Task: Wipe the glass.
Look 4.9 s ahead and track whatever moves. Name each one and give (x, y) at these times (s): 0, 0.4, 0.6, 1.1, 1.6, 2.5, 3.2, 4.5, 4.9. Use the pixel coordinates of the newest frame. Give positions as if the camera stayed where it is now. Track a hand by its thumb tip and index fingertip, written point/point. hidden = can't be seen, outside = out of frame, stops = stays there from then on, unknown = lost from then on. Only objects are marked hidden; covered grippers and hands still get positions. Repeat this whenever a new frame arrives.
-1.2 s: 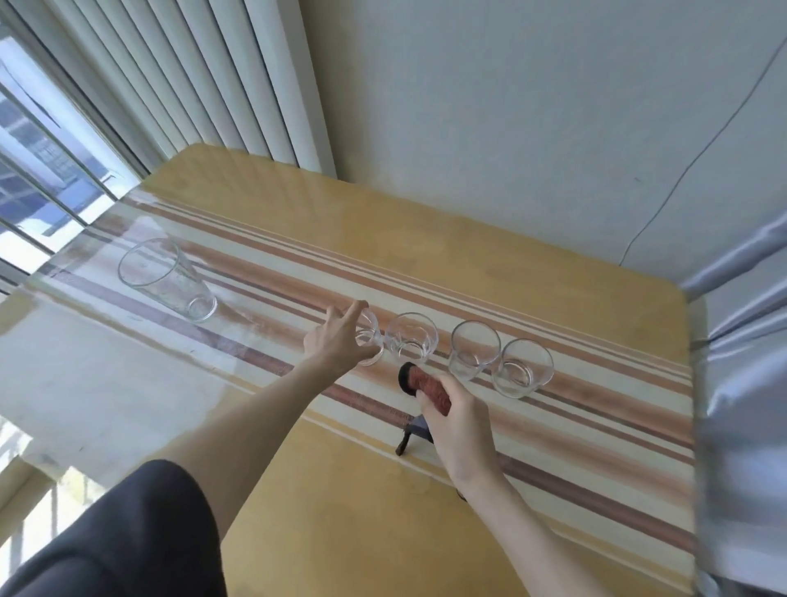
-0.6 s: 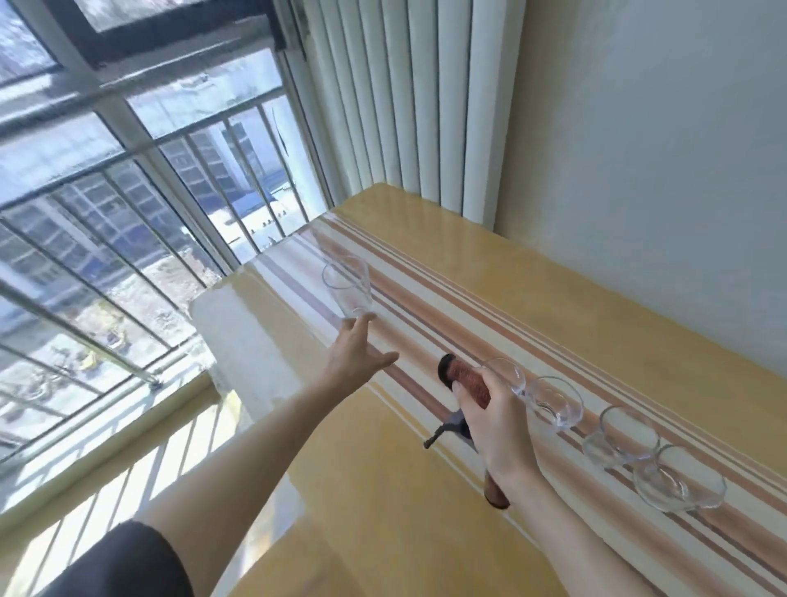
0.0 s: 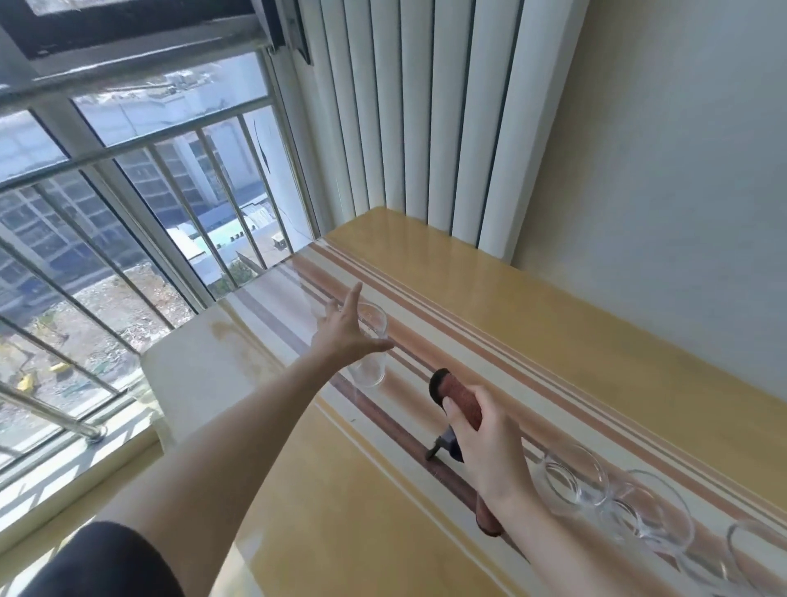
clear drinking glass: (364, 343) (375, 358) (411, 408) outside outside hidden outside outside outside
brown and dark gray rag: (457, 416) (467, 420) (529, 469) outside outside hidden outside hidden hidden
left hand: (396, 343)/(360, 282) (391, 349)/(354, 306) (402, 389)/(370, 333) unknown
right hand: (445, 398)/(445, 393) (457, 395)/(456, 406) (537, 417)/(514, 434) unknown

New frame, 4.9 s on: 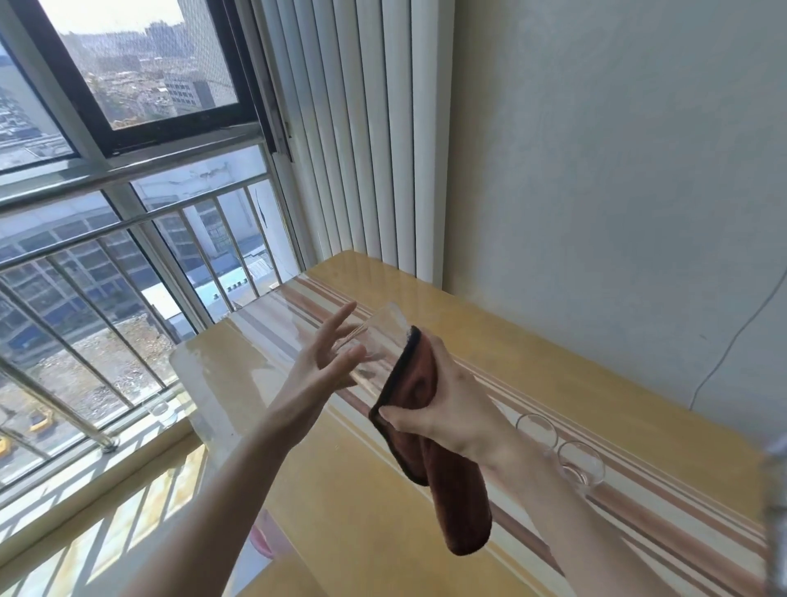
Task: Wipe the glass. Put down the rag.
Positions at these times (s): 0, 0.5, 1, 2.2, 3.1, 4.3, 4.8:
clear drinking glass: (384, 347) (393, 342) (362, 334) (375, 360) (405, 378) stops
brown and dark gray rag: (430, 449) (424, 445) (427, 427) (442, 454) (434, 432) (524, 489) (383, 541)
left hand: (377, 349)/(366, 300) (410, 326)/(387, 296) (353, 316)/(334, 277) (374, 335)/(329, 301) (419, 375)/(401, 328) (464, 422)/(467, 439) (345, 492)/(361, 488)
right hand: (375, 412)/(402, 321) (376, 408)/(419, 314) (377, 406)/(397, 314) (407, 377)/(432, 366) (442, 400)/(447, 396) (592, 488)/(599, 482) (393, 469)/(380, 438)

